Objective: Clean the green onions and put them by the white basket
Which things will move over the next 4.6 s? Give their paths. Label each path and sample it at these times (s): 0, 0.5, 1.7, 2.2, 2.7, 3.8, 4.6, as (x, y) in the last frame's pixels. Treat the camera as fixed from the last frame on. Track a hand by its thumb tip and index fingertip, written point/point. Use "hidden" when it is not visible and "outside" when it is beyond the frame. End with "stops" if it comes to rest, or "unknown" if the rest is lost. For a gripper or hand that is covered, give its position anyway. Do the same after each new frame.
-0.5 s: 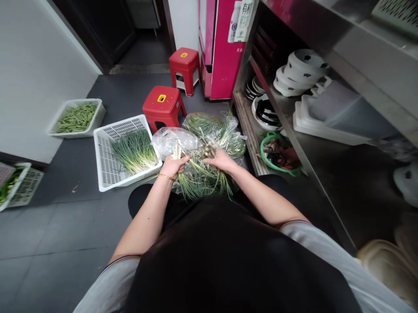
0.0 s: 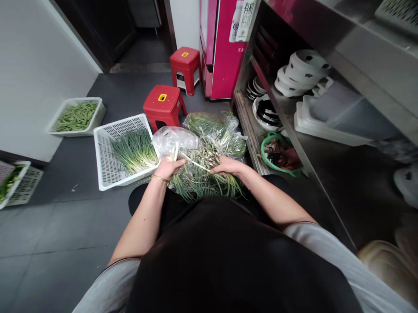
bunch of peeled green onions: (174, 165) hidden (187, 173) (192, 170) (187, 173) (195, 171) (188, 169)
bunch of unpeeled green onions with roots: (219, 168) (230, 163) (248, 144) (222, 151) (233, 144) (213, 162) (207, 164)
right hand: (210, 173)/(217, 170) (220, 166)/(225, 163) (230, 140)/(233, 139) (211, 141)/(214, 139) (222, 135)/(225, 131) (200, 151)/(201, 150) (200, 151)/(202, 154)

